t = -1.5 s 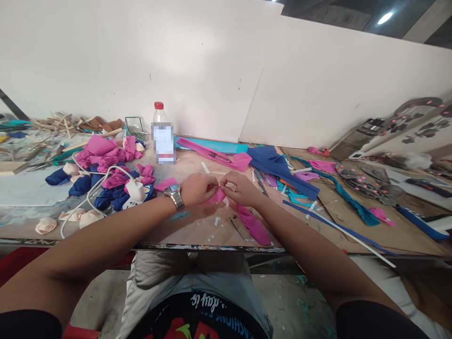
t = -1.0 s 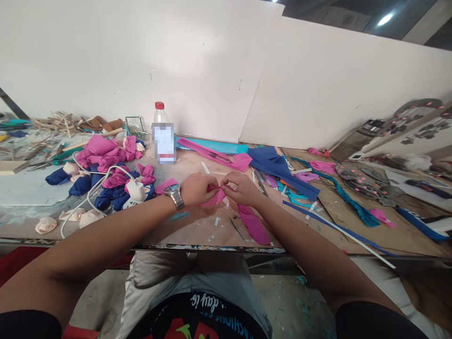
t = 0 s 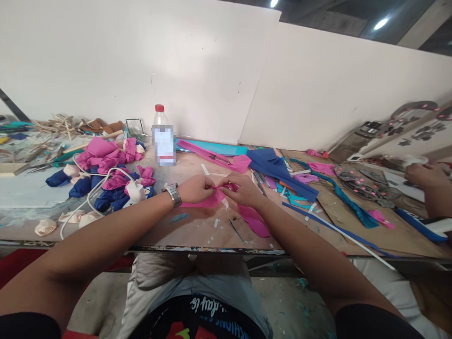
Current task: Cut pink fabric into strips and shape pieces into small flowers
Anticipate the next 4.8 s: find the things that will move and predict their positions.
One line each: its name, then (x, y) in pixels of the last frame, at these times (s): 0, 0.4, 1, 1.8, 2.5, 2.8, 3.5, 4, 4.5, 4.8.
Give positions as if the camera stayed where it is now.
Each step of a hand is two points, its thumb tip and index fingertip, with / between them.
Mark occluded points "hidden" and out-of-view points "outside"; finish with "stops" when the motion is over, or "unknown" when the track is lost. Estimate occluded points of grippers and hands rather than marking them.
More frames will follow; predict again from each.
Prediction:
left hand: (214, 191)/(208, 197) (214, 185)/(208, 194) (218, 186)/(214, 193) (218, 187)/(214, 191) (217, 187)/(213, 190) (218, 189)/(213, 193) (219, 192)/(207, 198) (215, 193)/(215, 200) (219, 186)/(214, 195) (218, 186)/(212, 193)

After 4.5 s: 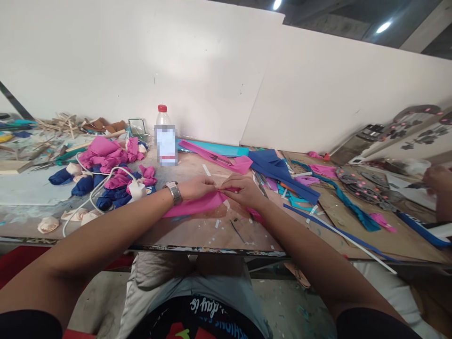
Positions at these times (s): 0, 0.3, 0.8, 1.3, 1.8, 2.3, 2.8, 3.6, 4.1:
left hand: (220, 187)/(215, 196) (220, 187)/(214, 193) (218, 184)/(215, 190) (221, 187)/(216, 188) (219, 187)/(215, 186) (219, 186)/(216, 187) (219, 188)/(214, 190) stops

